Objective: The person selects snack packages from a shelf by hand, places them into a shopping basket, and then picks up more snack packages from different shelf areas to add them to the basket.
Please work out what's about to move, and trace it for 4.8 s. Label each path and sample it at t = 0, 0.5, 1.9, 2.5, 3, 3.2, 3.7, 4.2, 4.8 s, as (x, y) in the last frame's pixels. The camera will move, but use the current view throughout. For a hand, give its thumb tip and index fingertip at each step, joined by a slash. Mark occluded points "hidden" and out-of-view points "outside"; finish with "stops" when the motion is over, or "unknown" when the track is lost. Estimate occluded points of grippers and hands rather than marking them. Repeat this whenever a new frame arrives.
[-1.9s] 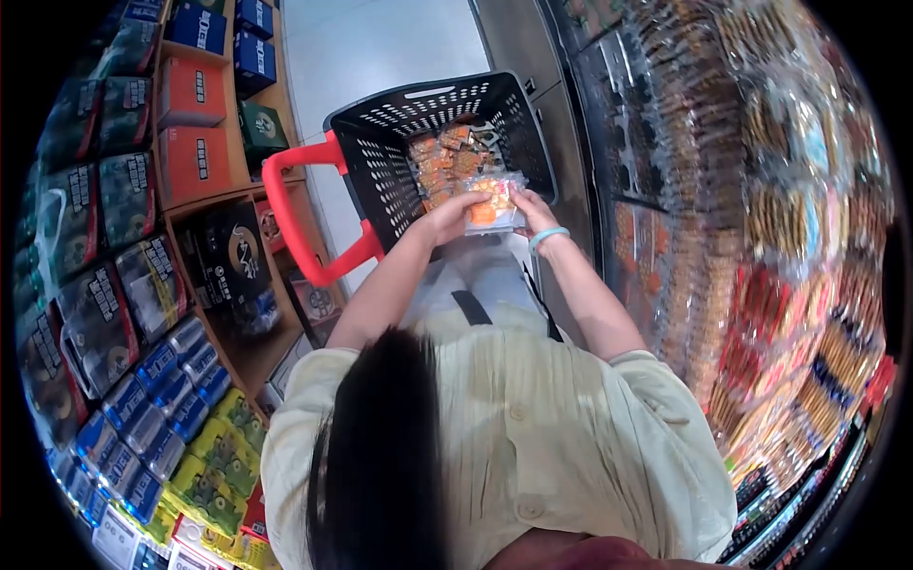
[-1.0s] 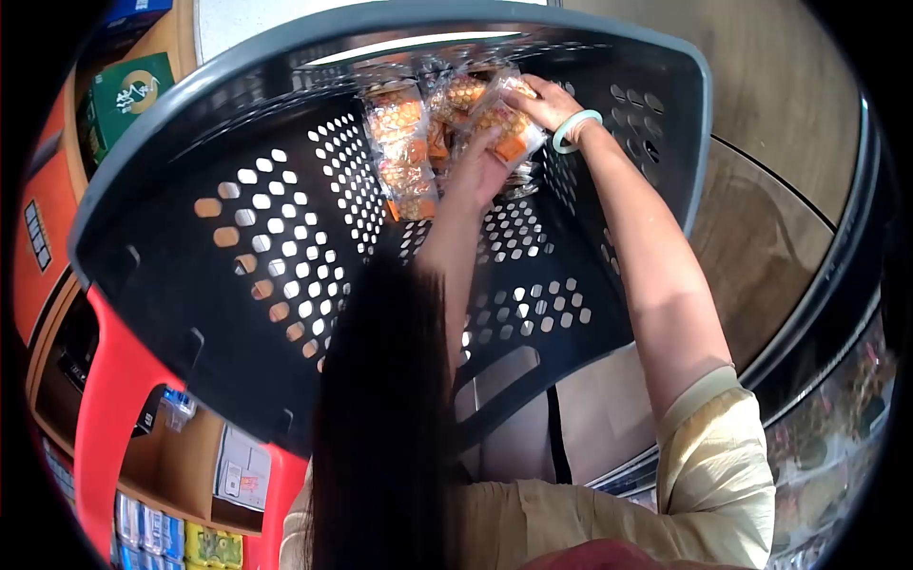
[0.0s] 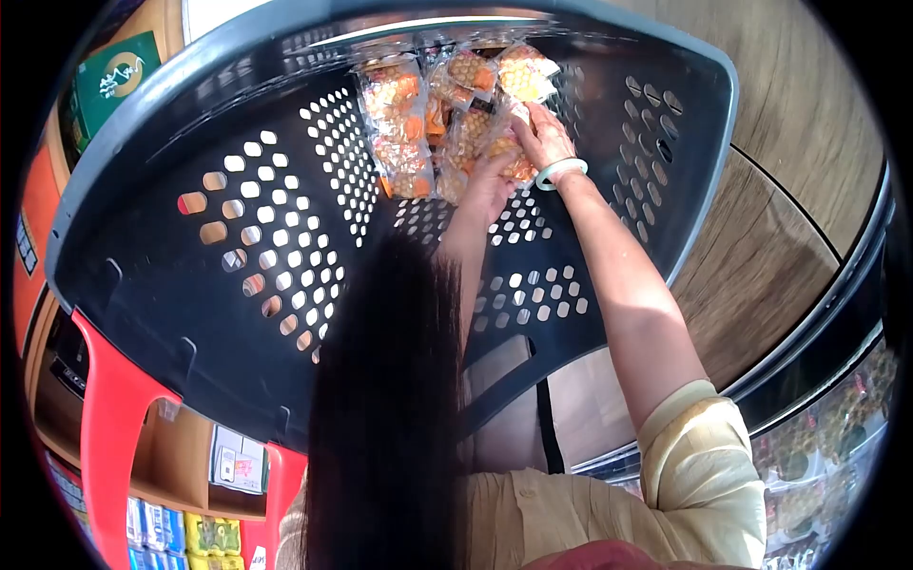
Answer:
bunch of clear and orange waffle snack packs: (508, 142) (512, 164) (517, 206) stops
left hand: (511, 149)/(507, 137) (512, 185)/(513, 183) (454, 254)/(457, 242) (518, 455)/(516, 446) (547, 506)/(556, 498) (546, 515)/(556, 506) (484, 506)/(492, 501) (501, 505)/(508, 497) (490, 515)/(489, 510)
right hand: (515, 121)/(530, 101) (511, 173)/(527, 144) (539, 271)/(544, 254) outside outside outside outside outside outside

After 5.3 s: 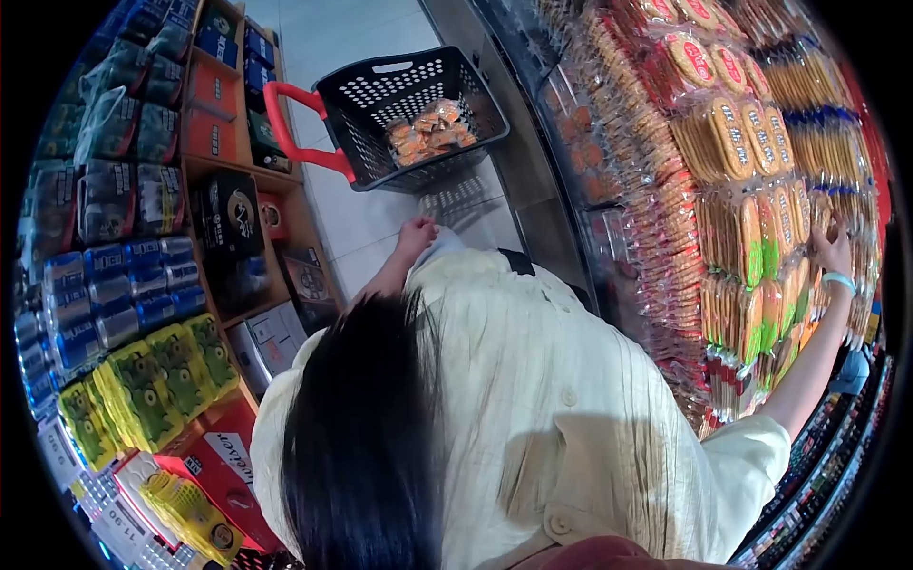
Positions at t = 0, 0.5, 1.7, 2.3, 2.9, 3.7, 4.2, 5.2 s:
clear and orange waffle snack pack: (822, 225) (828, 227) (700, 299) (477, 202) (408, 112) (393, 141) (401, 148) (383, 128)
left hand: (430, 224)/(435, 222) (440, 217)/(442, 221) (680, 297)/(699, 233) (489, 183)/(490, 179) (301, 93)/(288, 80) (289, 100)/(261, 109) (294, 99)/(258, 110) (281, 111)/(269, 103)
right hand: (817, 227)/(832, 212) (821, 232)/(839, 219) (683, 332)/(720, 267) (485, 227)/(479, 160) (411, 130)/(428, 109) (398, 156)/(405, 137) (409, 169)/(404, 150) (462, 128)/(469, 130)

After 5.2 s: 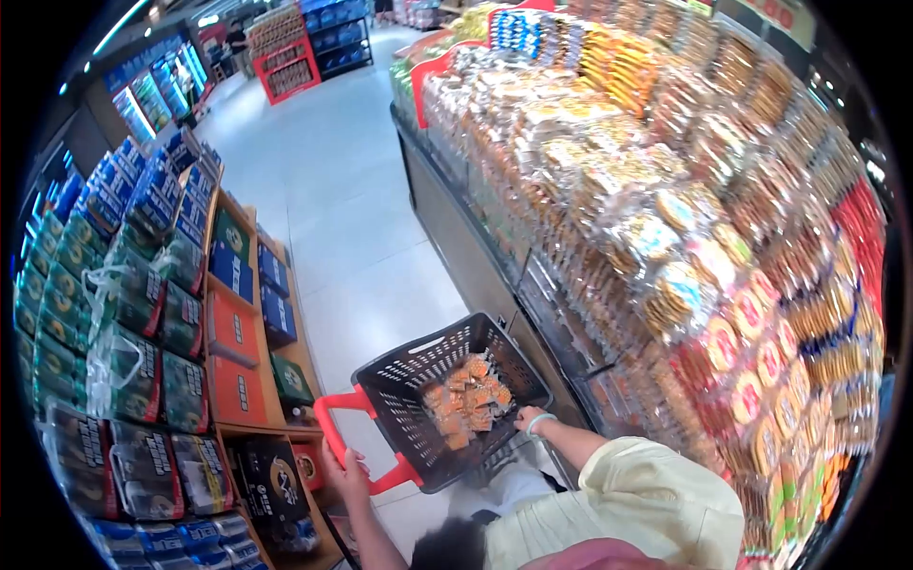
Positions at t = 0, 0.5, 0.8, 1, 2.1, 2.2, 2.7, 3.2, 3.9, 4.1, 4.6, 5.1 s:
black shopping basket with red handle: (449, 399) (450, 397) (448, 395) (444, 397) (410, 441) (413, 441) (414, 458) (416, 458) (446, 494) (452, 497) (458, 518) (474, 529)
left hand: (349, 451)/(330, 435) (353, 456)/(348, 442) (355, 464)/(356, 456) (362, 480)/(369, 479) (504, 532)/(498, 533) (505, 534)/(498, 535) (473, 556)/(469, 562) (471, 569)/(454, 567) outside outside outside outside
right hand: (514, 424)/(519, 420) (531, 501)/(539, 496) (512, 520)/(519, 515) (518, 530)/(527, 524) (568, 543)/(572, 539) (571, 545)/(575, 540) (590, 541)/(592, 536) (567, 567)/(571, 562) outside outside outside outside

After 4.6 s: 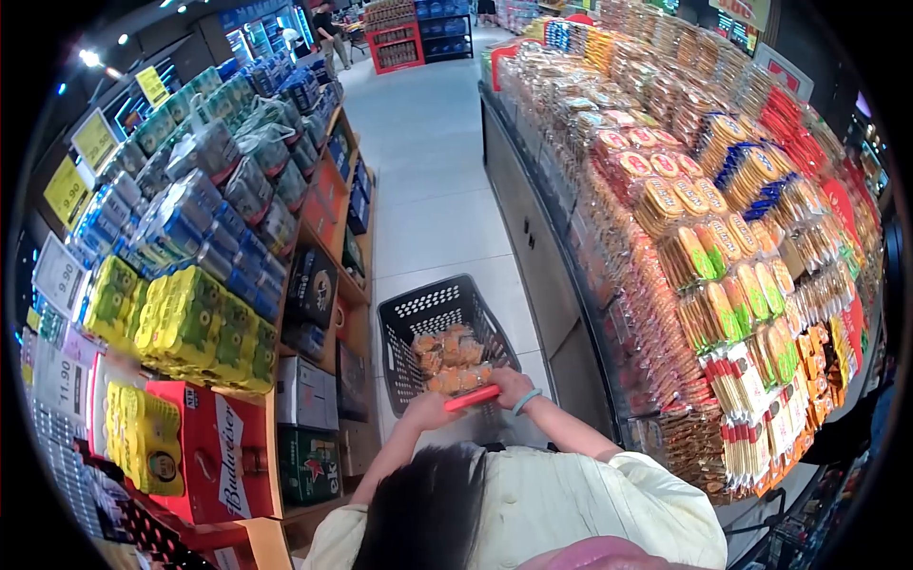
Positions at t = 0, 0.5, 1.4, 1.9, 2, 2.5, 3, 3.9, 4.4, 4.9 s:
black shopping basket with red handle: (445, 345) (437, 381) (486, 472) (496, 510) (496, 513) (521, 531) (562, 555) outside outside outside
left hand: (464, 414)/(453, 409) (464, 450)/(452, 442) (497, 544)/(483, 541) outside/(514, 569) outside/(514, 568) outside outside outside outside outside
right hand: (491, 394)/(491, 385) (491, 431)/(499, 429) (527, 525)/(528, 519) (546, 543)/(545, 539) (546, 542)/(545, 538) (553, 557)/(552, 554) outside (633, 569)/(629, 568) (670, 569)/(666, 569) (692, 563)/(690, 562)

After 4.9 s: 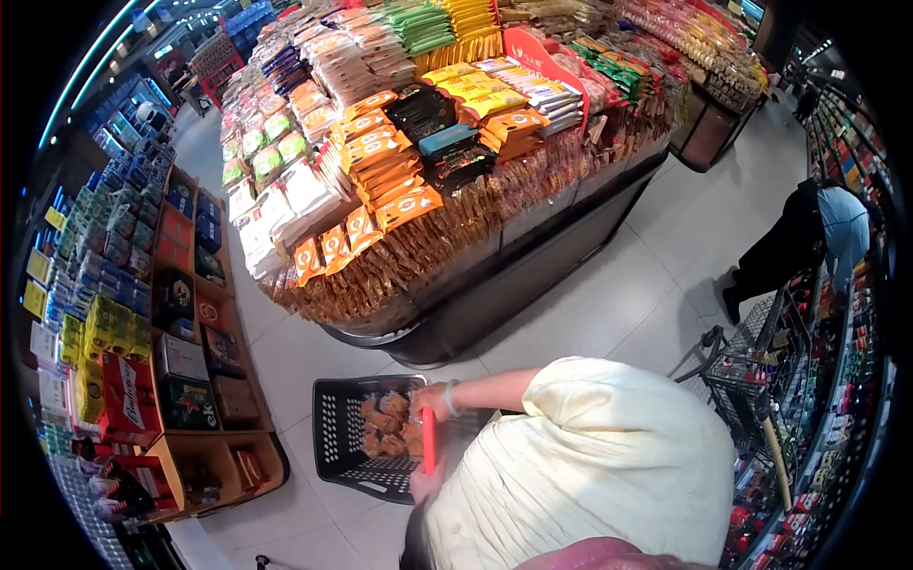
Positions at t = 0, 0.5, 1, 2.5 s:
black shopping basket with red handle: (374, 435) (424, 413) (453, 420) (575, 374)
left hand: (443, 460)/(437, 464) (477, 431)/(467, 437) (523, 419)/(517, 430) (623, 347)/(617, 355)
right hand: (433, 421)/(427, 419) (509, 374)/(497, 370) (602, 331)/(600, 324) (639, 281)/(633, 283)

